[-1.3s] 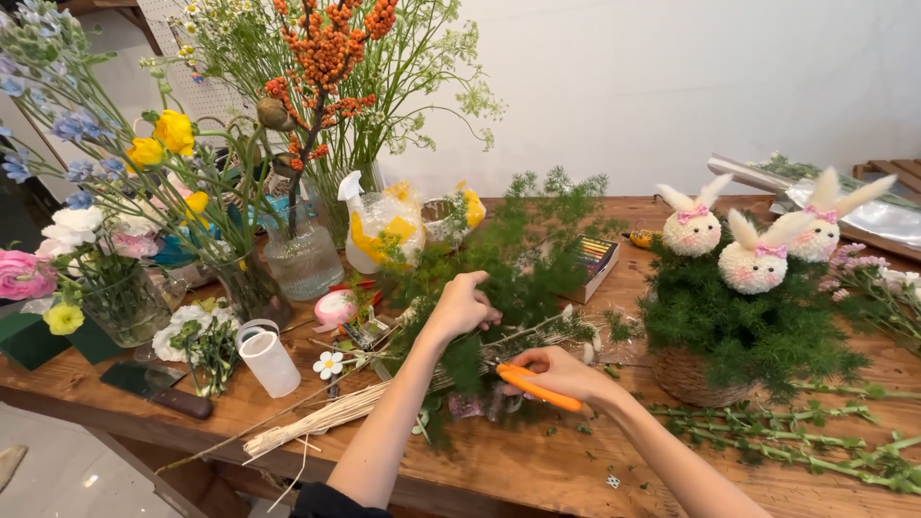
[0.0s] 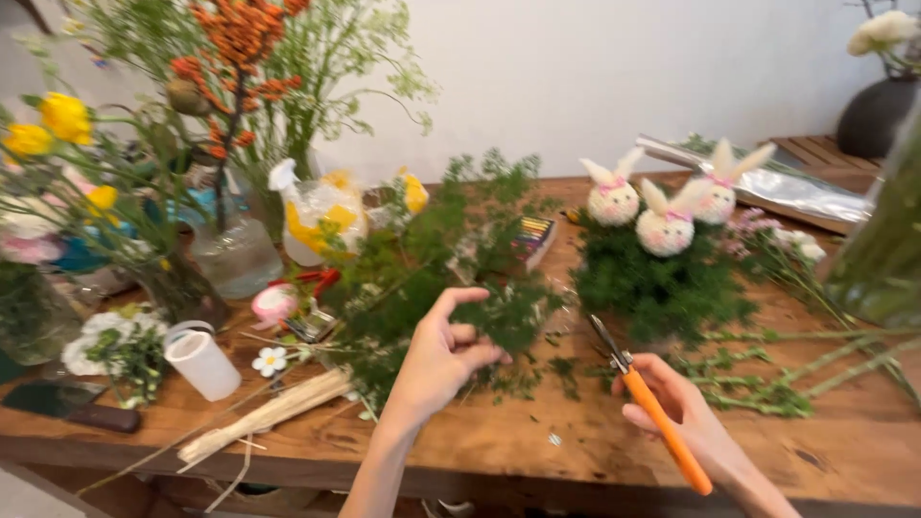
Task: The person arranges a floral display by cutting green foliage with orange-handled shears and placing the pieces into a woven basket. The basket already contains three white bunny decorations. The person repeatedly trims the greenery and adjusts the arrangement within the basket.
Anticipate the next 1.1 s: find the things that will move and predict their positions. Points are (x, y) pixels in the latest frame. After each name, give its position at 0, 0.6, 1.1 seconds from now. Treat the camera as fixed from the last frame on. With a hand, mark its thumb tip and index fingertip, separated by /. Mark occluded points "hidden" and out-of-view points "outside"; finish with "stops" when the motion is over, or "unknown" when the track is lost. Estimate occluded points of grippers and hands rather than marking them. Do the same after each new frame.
orange-handled shears: (643, 399) (658, 439) (668, 438)
small green fern sprig: (512, 322) (562, 409) (560, 234)
left hand: (499, 348)/(491, 299) (548, 426)/(554, 390) (570, 238)/(566, 223)
right hand: (624, 407)/(620, 377) (640, 456)/(633, 430) (673, 459)/(674, 425)

